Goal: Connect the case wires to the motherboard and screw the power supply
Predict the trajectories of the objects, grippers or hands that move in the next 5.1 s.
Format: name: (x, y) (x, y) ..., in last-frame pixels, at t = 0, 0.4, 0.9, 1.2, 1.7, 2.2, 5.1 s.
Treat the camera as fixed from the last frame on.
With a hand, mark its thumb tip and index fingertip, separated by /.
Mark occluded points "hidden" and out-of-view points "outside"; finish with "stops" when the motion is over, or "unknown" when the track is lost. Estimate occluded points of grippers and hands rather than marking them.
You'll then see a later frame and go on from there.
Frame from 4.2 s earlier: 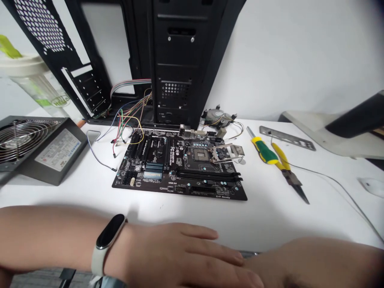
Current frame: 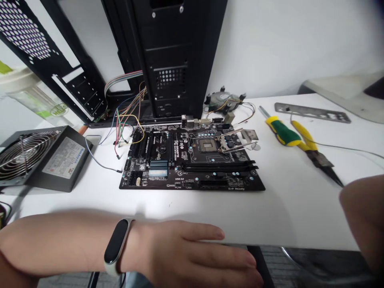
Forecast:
left hand: outside/(247, 283) (217, 285)/(240, 273) (218, 244)/(221, 228) (205, 227)/(214, 216) (205, 228)/(216, 217) (207, 229)/(216, 217) unknown

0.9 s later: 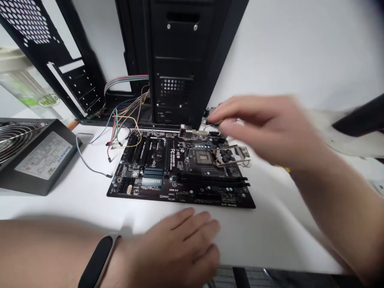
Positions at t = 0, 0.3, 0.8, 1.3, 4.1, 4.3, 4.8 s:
left hand: (210, 265)/(212, 246) (196, 244)/(206, 233) (196, 245)/(207, 233) (198, 247)/(208, 234) unknown
right hand: (213, 129)/(205, 128) (196, 164)/(186, 161) (191, 164)/(187, 165) (189, 166)/(190, 171) (150, 220)/(140, 183) (231, 135)/(229, 120) (235, 146)/(232, 145)

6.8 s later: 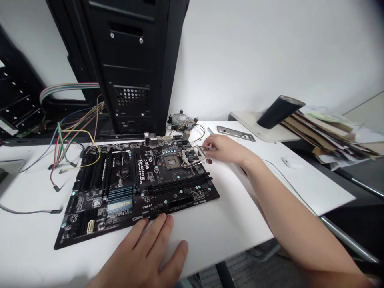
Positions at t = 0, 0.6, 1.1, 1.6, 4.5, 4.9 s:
square CPU chip: (205, 149) (212, 129) (179, 157) (187, 147) hidden hidden
left hand: (177, 275)/(182, 244) (176, 272)/(180, 241) (177, 272)/(181, 242) (178, 266)/(181, 242) unknown
right hand: (206, 154)/(205, 152) (211, 133)/(216, 130) (183, 153)/(175, 152) (190, 144)/(183, 143) unknown

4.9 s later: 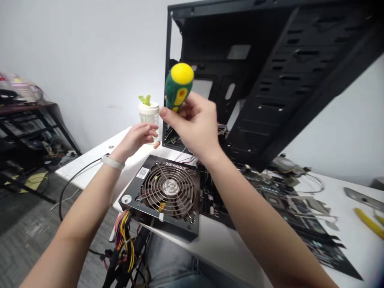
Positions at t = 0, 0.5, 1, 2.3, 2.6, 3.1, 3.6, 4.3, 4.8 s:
green and yellow screwdriver: (178, 91) (153, 118) (155, 120) (156, 120) (156, 119) (153, 120) (159, 119) (153, 120) (157, 118)
left hand: (153, 124)/(157, 127) (161, 148)/(157, 152) (159, 148)/(153, 152) (158, 148)/(156, 151) (157, 150)/(151, 150) (160, 150)/(149, 149) (161, 151)/(151, 149) (159, 146)/(152, 148) (159, 149)/(152, 149)
right hand: (152, 104)/(166, 107) (148, 119)/(157, 121) (146, 123)/(160, 126) (149, 129)/(158, 132) (149, 129)/(156, 130) (145, 133)/(154, 133) (147, 126)/(150, 121) (149, 125)/(147, 120) (148, 125)/(148, 124)

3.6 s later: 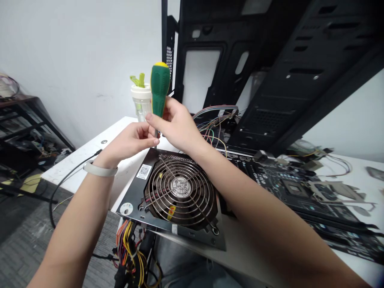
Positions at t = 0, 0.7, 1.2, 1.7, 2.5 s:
green and yellow screwdriver: (158, 100) (150, 102) (154, 99) (154, 97) (151, 95)
right hand: (143, 114)/(146, 108) (145, 112)/(141, 106) (144, 112)/(143, 111) (134, 114)/(143, 116) unknown

